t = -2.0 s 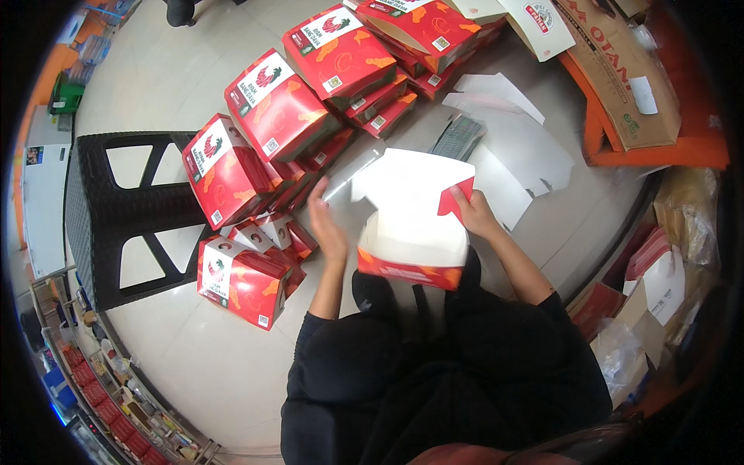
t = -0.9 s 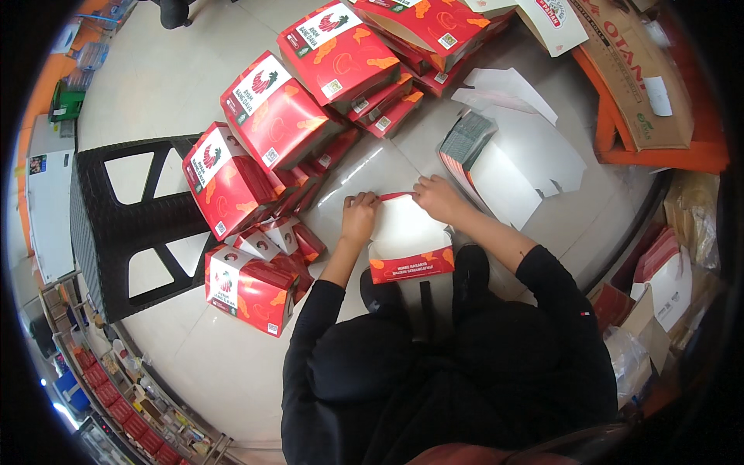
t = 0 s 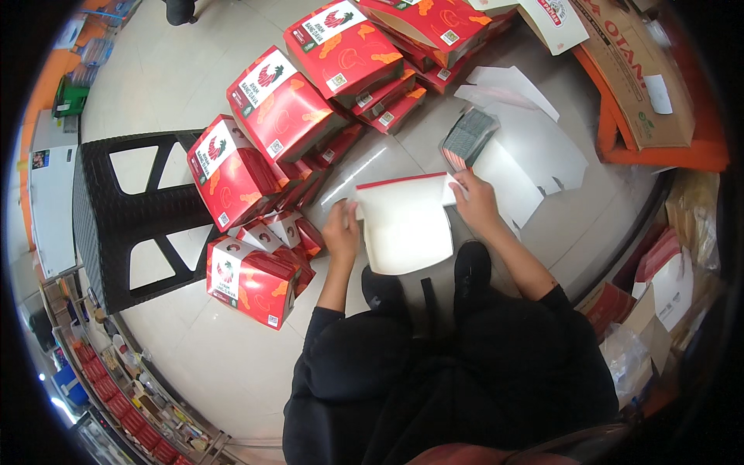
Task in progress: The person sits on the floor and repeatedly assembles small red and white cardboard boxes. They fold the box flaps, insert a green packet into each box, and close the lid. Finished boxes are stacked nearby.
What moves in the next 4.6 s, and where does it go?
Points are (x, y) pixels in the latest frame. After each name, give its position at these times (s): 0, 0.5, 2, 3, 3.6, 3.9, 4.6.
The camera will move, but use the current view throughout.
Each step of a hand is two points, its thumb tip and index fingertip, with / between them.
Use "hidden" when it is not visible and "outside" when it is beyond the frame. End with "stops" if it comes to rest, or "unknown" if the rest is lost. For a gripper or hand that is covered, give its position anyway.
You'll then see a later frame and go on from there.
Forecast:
red and white cardboard box: (406, 223) (414, 216) (411, 218) (338, 210) stops
red and white cardboard box: (516, 145) (516, 145) (516, 145) (446, 223) (431, 248) (428, 181) (384, 214)
left hand: (356, 210)/(351, 203) (376, 236)/(372, 229) (378, 219)/(361, 202) (393, 216)/(391, 204) (396, 211)/(397, 207) (390, 213)/(356, 203) (419, 215)/(417, 203)
right hand: (456, 188)/(457, 183) (457, 212)/(461, 199) (441, 206)/(446, 188) (474, 247)/(463, 228) (453, 261)/(437, 211) (456, 197)/(453, 194) (475, 223)/(477, 200)

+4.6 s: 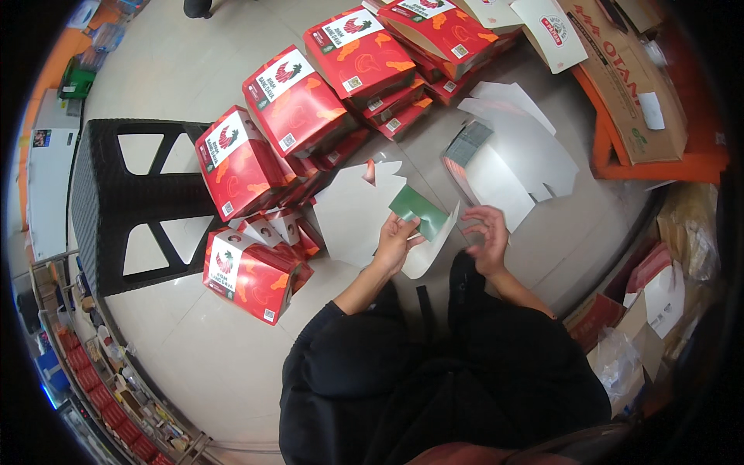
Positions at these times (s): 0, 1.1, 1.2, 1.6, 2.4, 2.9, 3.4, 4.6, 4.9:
red and white cardboard box: (384, 219) (385, 221) (385, 220) (451, 260) (438, 245) (437, 237) (441, 234) (429, 241) (413, 241)
left hand: (419, 220)/(417, 208) (421, 228)/(411, 205) (426, 234)/(417, 205) (428, 265)/(453, 254) (431, 271)/(430, 240) (432, 266)/(432, 226) (443, 271)/(457, 264) (407, 212)/(403, 202) (393, 207)/(392, 189)
right hand: (474, 228)/(475, 207) (443, 233)/(436, 224) (441, 231)/(435, 218) (460, 225)/(449, 216) (441, 225)/(453, 224) (447, 222)/(449, 219) (459, 246)/(460, 181) (452, 200)/(446, 204) (442, 201)/(437, 194)

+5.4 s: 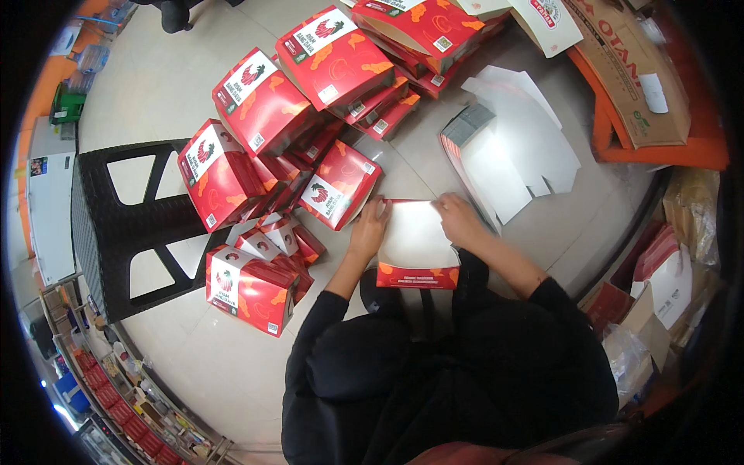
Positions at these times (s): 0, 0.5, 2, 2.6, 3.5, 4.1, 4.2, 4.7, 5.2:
red and white cardboard box: (417, 243) (414, 227) (416, 234) (417, 234) (329, 190) (337, 204) stops
red and white cardboard box: (511, 145) (511, 145) (511, 145) (511, 145) (512, 145) (487, 185) (465, 216) (429, 202) (430, 249)
left hand: (383, 220)/(384, 205) (363, 243)/(361, 242) (381, 232)/(376, 221) (390, 239)/(376, 223) (321, 233)/(296, 222) (430, 217)/(420, 188) (410, 209)/(401, 184) (378, 207)/(380, 203) (436, 259)/(421, 266)
right hand: (444, 214)/(445, 209) (472, 221)/(469, 213) (450, 220)/(448, 215) (448, 221)/(450, 211) (466, 143)/(470, 150) (442, 231)/(449, 233) (456, 228)/(459, 228) (510, 208)/(468, 175) (455, 230)/(457, 234)

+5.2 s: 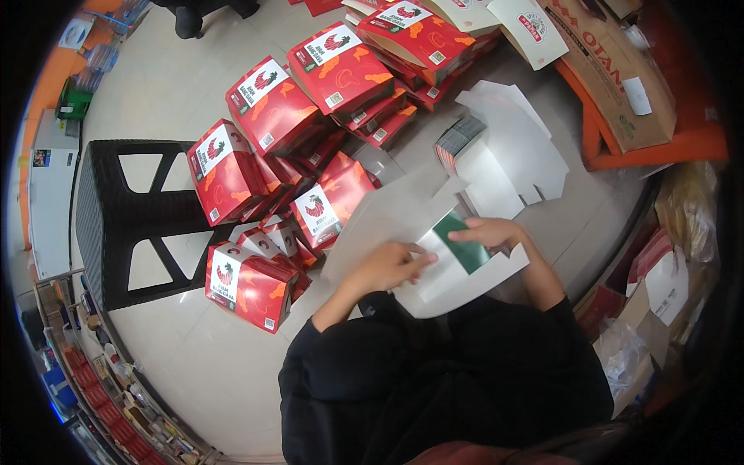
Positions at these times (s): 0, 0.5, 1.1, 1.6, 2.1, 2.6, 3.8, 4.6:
red and white cardboard box: (424, 244) (420, 256) (414, 252) (420, 238) (409, 235) (406, 228) (457, 229) (451, 211)
red and white cardboard box: (505, 149) (505, 149) (515, 149) (533, 150) stops
stack of flat box blanks: (500, 152) (500, 152) (509, 151) (530, 154) stops
left hand: (430, 259)/(415, 267) (449, 263)/(452, 270) (446, 264)/(452, 255) (448, 237)/(447, 230) (443, 234)/(442, 220) (446, 243)/(454, 228) (446, 257)/(447, 228) (449, 261)/(461, 251)
right hand: (449, 233)/(450, 239) (438, 237)/(438, 248) (476, 193)/(481, 175) (484, 232)/(486, 225) (465, 242)/(455, 231) (464, 224)/(460, 221) (465, 213)/(478, 212) (469, 209)/(490, 168)

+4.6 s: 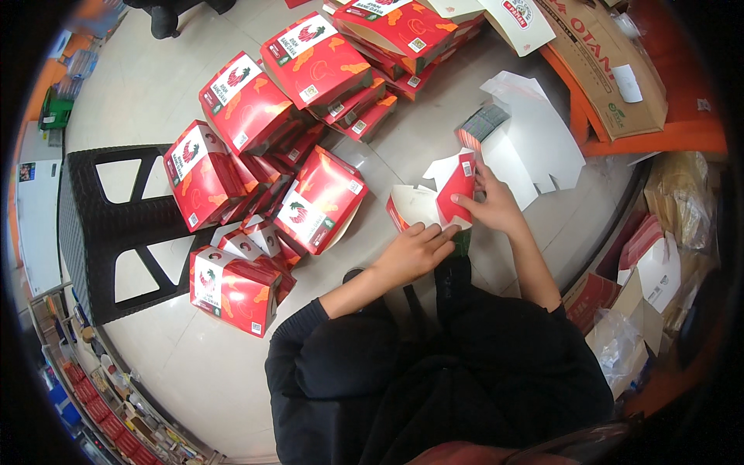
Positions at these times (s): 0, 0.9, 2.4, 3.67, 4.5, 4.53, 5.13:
red and white cardboard box: (436, 203) (446, 230) (452, 245) (440, 193) (436, 197) (436, 197) (439, 206)
left hand: (436, 255)/(447, 245) (360, 197)/(401, 187) (410, 220)/(410, 217) (395, 211)/(393, 190) (402, 217)/(403, 202) (403, 217)/(403, 202) (406, 210)/(399, 202)
right hand: (454, 201)/(475, 158) (482, 195)/(479, 177) (443, 206)/(442, 203) (495, 188)/(489, 176) (471, 203)/(470, 178) (470, 203)/(470, 178) (468, 204)/(470, 184)

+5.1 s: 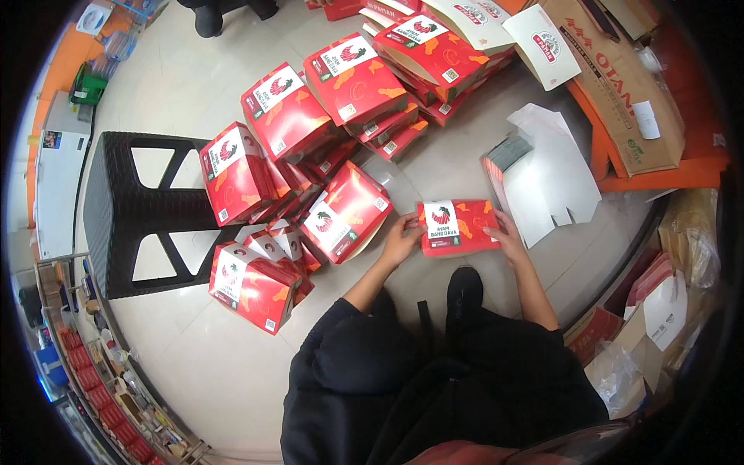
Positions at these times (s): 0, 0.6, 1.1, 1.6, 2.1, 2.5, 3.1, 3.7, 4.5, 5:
red and white cardboard box: (458, 227) (458, 223) (456, 225) (454, 226) (422, 226) (351, 201) (336, 217) stops
red and white cardboard box: (544, 173) (544, 173) (544, 173) (544, 173) (544, 173) (545, 172) (530, 176) (457, 185) (463, 246) (472, 207)
left hand: (426, 228)/(420, 219) (420, 217)/(416, 212) (418, 216)/(412, 209) (417, 216)/(410, 207) (374, 232)/(357, 203) (320, 225)/(294, 213) (451, 222)/(442, 188) (421, 203)/(429, 204) (485, 263)/(491, 261) (492, 209)/(499, 201)
right hand: (486, 228)/(490, 209) (484, 213)/(481, 204) (480, 206)/(480, 204) (480, 208)/(483, 203) (509, 206)/(496, 196) (506, 159)/(509, 169) (471, 218)/(481, 221) (576, 210)/(530, 175) (485, 234)/(483, 238) (547, 260)/(546, 207)

